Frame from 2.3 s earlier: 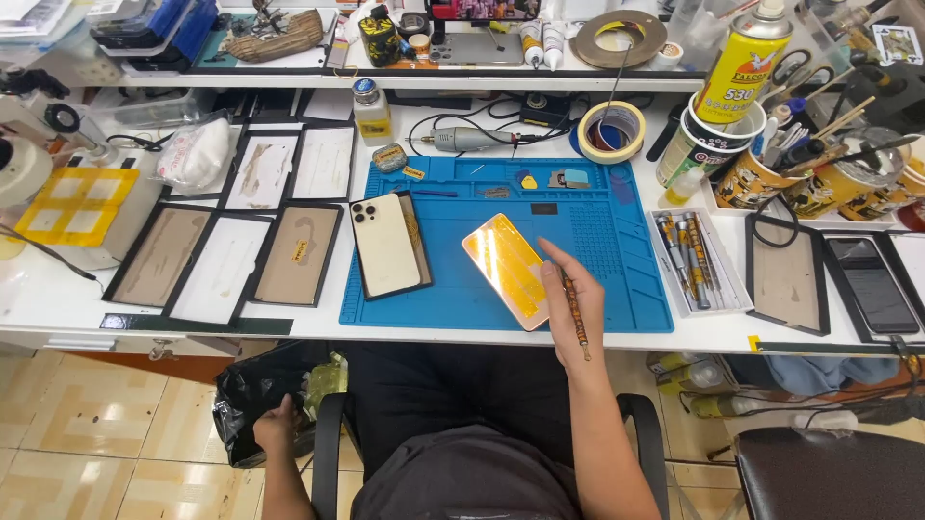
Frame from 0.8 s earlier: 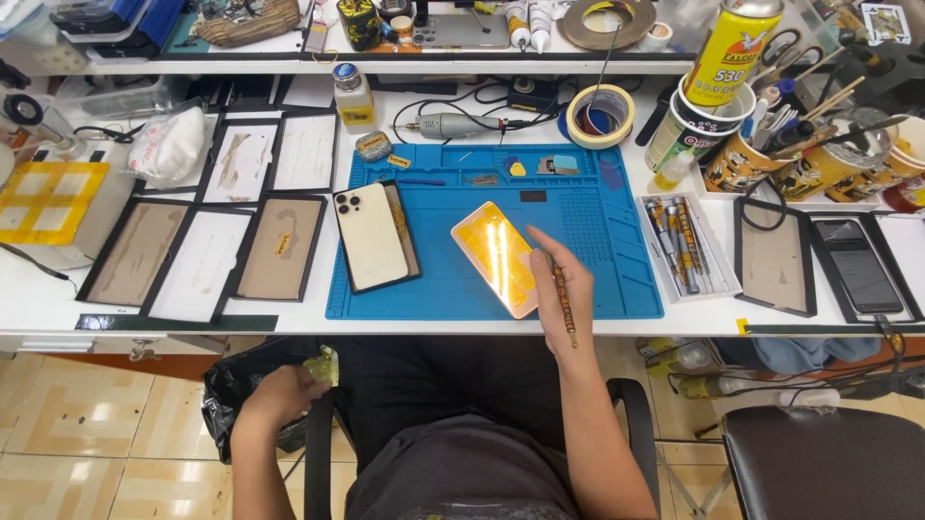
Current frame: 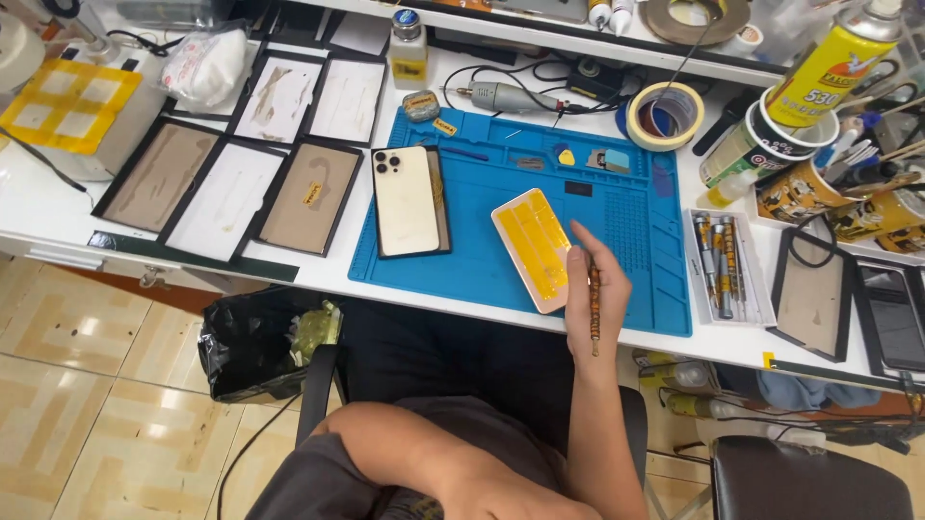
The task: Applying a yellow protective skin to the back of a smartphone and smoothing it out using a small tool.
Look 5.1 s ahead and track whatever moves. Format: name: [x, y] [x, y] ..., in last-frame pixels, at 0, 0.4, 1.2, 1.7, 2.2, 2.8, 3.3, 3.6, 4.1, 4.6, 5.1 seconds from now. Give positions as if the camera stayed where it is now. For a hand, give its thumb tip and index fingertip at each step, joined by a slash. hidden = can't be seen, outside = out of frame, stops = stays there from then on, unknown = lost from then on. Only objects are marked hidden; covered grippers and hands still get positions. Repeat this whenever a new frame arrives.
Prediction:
gold smartphone with yellow film strips: [535, 248] [541, 247] [537, 248] [538, 247] [539, 245] [528, 223] [506, 223] stops
thin craft knife with orange patterned handle: [594, 305] [597, 306] [592, 304] [594, 302] [604, 300] [584, 285] [598, 337] [593, 318] [585, 309] stops
left hand: outside [523, 441]/[537, 450] unknown
right hand: [575, 245]/[573, 220] [584, 247]/[579, 224] [579, 247]/[571, 223] [579, 246]/[570, 223] [587, 240]/[581, 219] [567, 221]/[562, 201] [591, 270]/[590, 259] [562, 265]/[564, 261] [550, 260]/[554, 248] [552, 258]/[550, 253] [558, 258]/[553, 254]

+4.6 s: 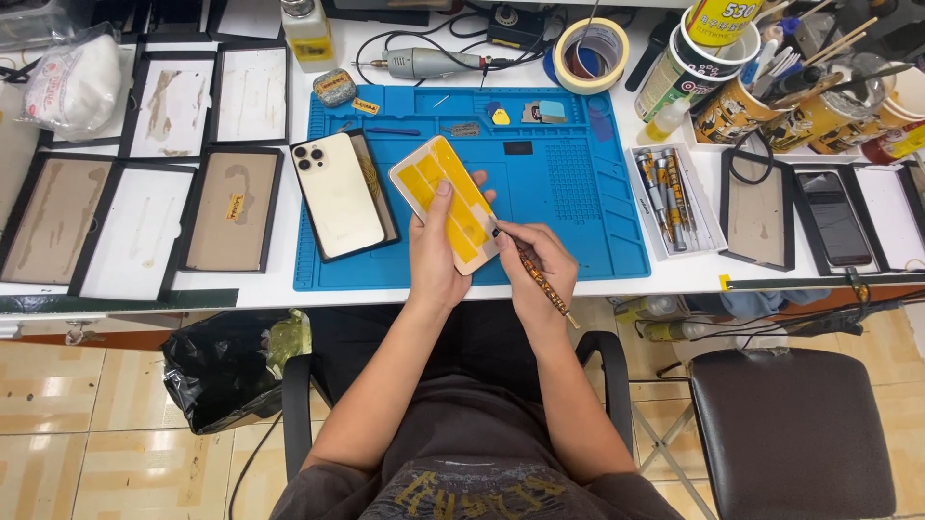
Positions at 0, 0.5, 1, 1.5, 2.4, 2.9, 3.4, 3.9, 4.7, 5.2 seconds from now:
gold smartphone with yellow film strips: [447, 205] [447, 204] [451, 203] [453, 206] [455, 207] [469, 211] [496, 229] [494, 229] [490, 227] [467, 213]
thin craft knife with orange patterned handle: [539, 277] [544, 277] [534, 280] [528, 285] [536, 281] [563, 269] [576, 276] [571, 267] [567, 270] [540, 272]
left hand: [442, 182]/[450, 172] [441, 181]/[449, 172] [448, 181]/[455, 173] [453, 178]/[461, 172] [453, 178]/[464, 172] [468, 183]/[447, 172] [502, 195]/[514, 184] [510, 199]/[511, 196] [499, 193]/[500, 196] [479, 178]/[479, 179]
right hand: [500, 230]/[497, 225] [506, 229]/[500, 226] [505, 228]/[503, 222] [500, 231]/[495, 229] [497, 235]/[501, 212] [523, 229]/[521, 215] [539, 227]/[540, 208] [531, 226]/[534, 211] [524, 229]/[527, 216] [500, 228]/[503, 220]

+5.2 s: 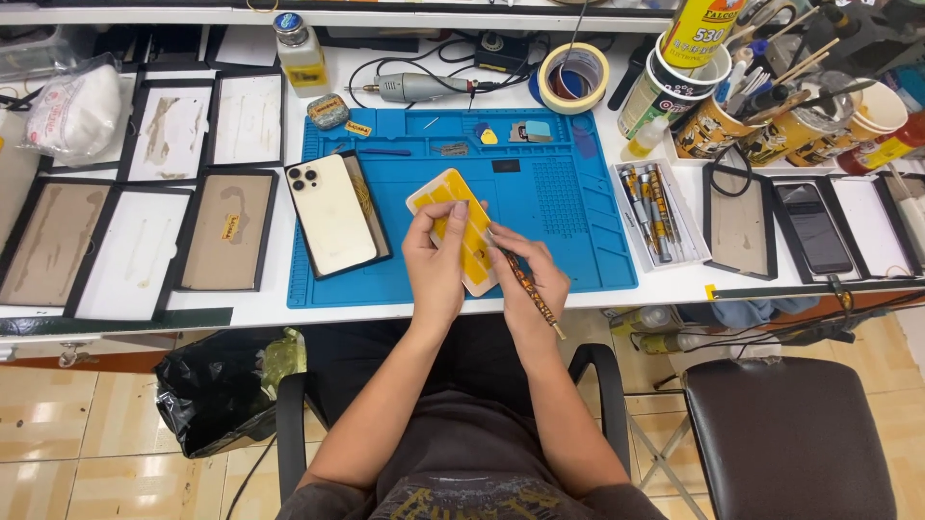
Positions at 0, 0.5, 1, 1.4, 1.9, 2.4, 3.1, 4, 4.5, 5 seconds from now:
gold smartphone with yellow film strips: [457, 231] [449, 229] [448, 229] [448, 228] [447, 229] [451, 231] [464, 235] [487, 241] [485, 243] [457, 225]
thin craft knife with orange patterned handle: [529, 287] [525, 289] [512, 299] [509, 296] [508, 297] [503, 295] [549, 284] [566, 280] [563, 277] [548, 280]
left hand: [467, 198]/[468, 198] [450, 197]/[452, 195] [450, 199]/[450, 196] [451, 199]/[451, 196] [456, 198]/[456, 196] [462, 200]/[461, 198] [470, 206]/[470, 206] [508, 225]/[508, 219] [499, 220]/[505, 221] [448, 199]/[463, 198]
right hand: [489, 245]/[492, 237] [485, 246]/[487, 240] [478, 245]/[482, 237] [482, 241]/[484, 235] [481, 241]/[483, 235] [478, 245]/[480, 240] [511, 242]/[505, 235] [522, 240]/[519, 239] [518, 240]/[516, 235] [506, 243]/[507, 231]

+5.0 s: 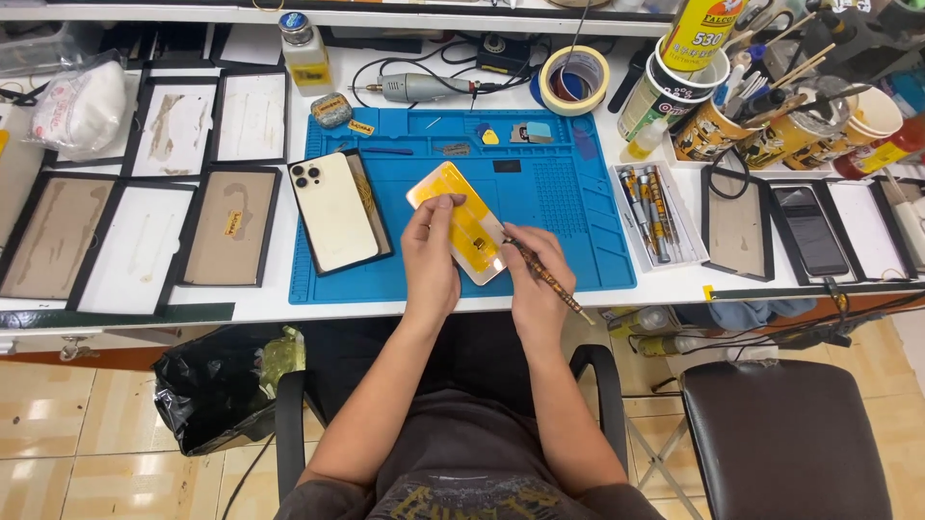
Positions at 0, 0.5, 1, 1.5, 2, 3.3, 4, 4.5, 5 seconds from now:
gold smartphone with yellow film strips: [458, 222] [456, 222] [456, 222] [447, 223] [448, 222] [454, 227] [465, 233] stops
thin craft knife with orange patterned handle: [548, 277] [520, 283] [511, 290] [508, 283] [509, 283] [509, 282] [561, 266] [549, 274] [540, 263]
left hand: [449, 196]/[464, 195] [447, 197]/[461, 196] [448, 197]/[462, 197] [442, 201]/[455, 201] [443, 200]/[457, 199] [452, 203]/[466, 205] [472, 214]/[486, 216] [478, 210]/[494, 219] [465, 206]/[480, 206]
right hand: [506, 240]/[507, 228] [485, 242]/[485, 232] [478, 242]/[480, 233] [467, 245]/[466, 238] [469, 244]/[470, 237] [474, 249]/[467, 238] [508, 229]/[500, 219] [495, 239]/[487, 230] [493, 241]/[489, 225]

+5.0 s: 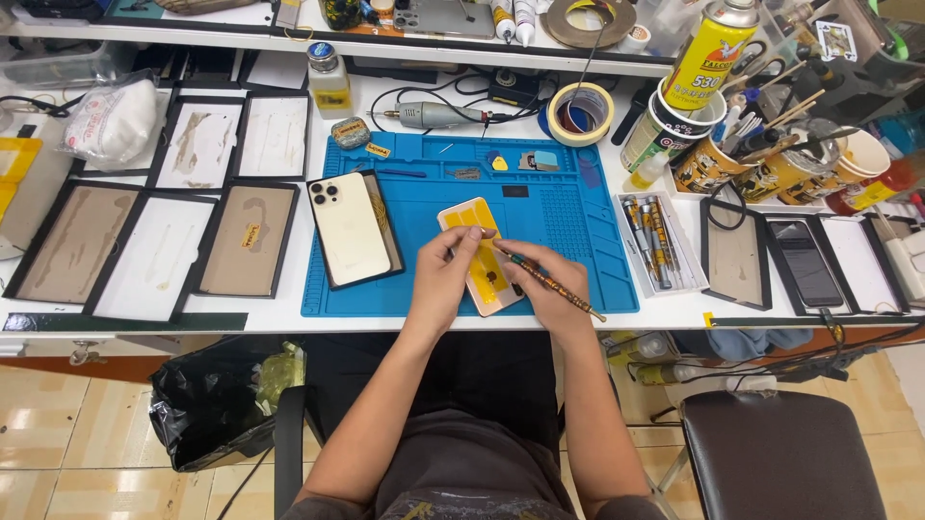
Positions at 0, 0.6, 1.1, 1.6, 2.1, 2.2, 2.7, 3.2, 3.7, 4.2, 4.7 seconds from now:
gold smartphone with yellow film strips: [481, 256] [465, 249] [464, 247] [461, 247] [462, 248] [464, 249] [465, 249] [467, 249] [470, 250] [470, 253] [463, 250]
thin craft knife with orange patterned handle: [551, 285] [548, 292] [542, 296] [532, 298] [532, 298] [532, 299] [526, 300] [530, 300] [527, 300] [537, 301] [544, 293]
left hand: [480, 228]/[493, 228] [441, 216]/[460, 215] [439, 215]/[458, 216] [440, 219]/[457, 217] [445, 218]/[460, 215] [448, 218]/[463, 214] [452, 218]/[466, 215] [455, 219]/[468, 217] [464, 222]/[478, 223] [462, 223]/[479, 228] [466, 237]/[475, 238]
right hand: [505, 262]/[503, 247] [496, 267]/[497, 258] [499, 265]/[494, 256] [495, 261]/[490, 254] [491, 261]/[488, 253] [492, 262]/[488, 253] [491, 260]/[489, 255] [494, 259]/[485, 254] [500, 261]/[487, 247] [504, 252]/[498, 238] [503, 252]/[492, 239]

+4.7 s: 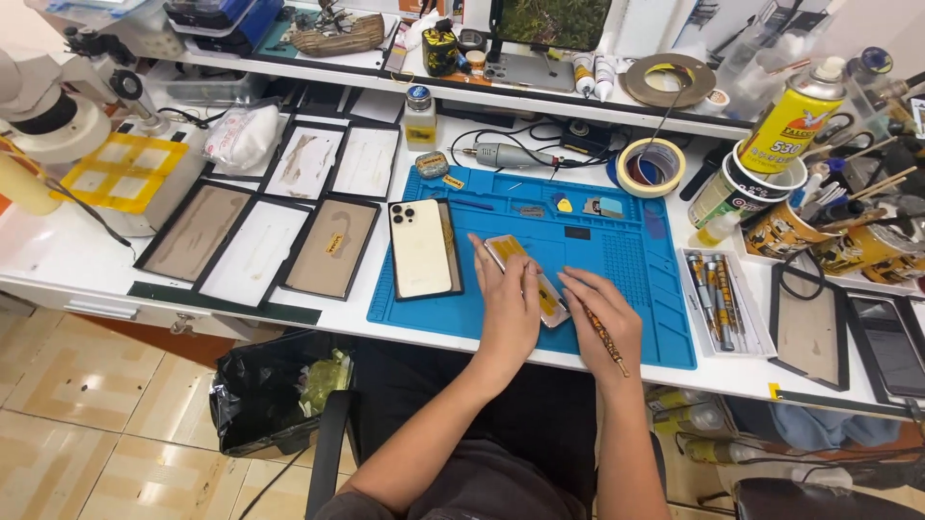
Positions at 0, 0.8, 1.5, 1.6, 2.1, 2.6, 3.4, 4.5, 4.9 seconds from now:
thin craft knife with orange patterned handle: [601, 332] [626, 324] [626, 330] [631, 329] [647, 329] stops
left hand: [531, 268]/[539, 270] [548, 282]/[549, 272] [556, 291]/[562, 278] [556, 289]/[563, 277] [561, 295]/[566, 287] [527, 274]/[541, 300] [556, 288]/[562, 292] [559, 291]/[557, 290] [564, 297]/[560, 283]
right hand: [564, 287]/[556, 274] [577, 288]/[568, 279] [571, 296]/[561, 290] [574, 297]/[562, 294] [589, 305]/[576, 303] stops

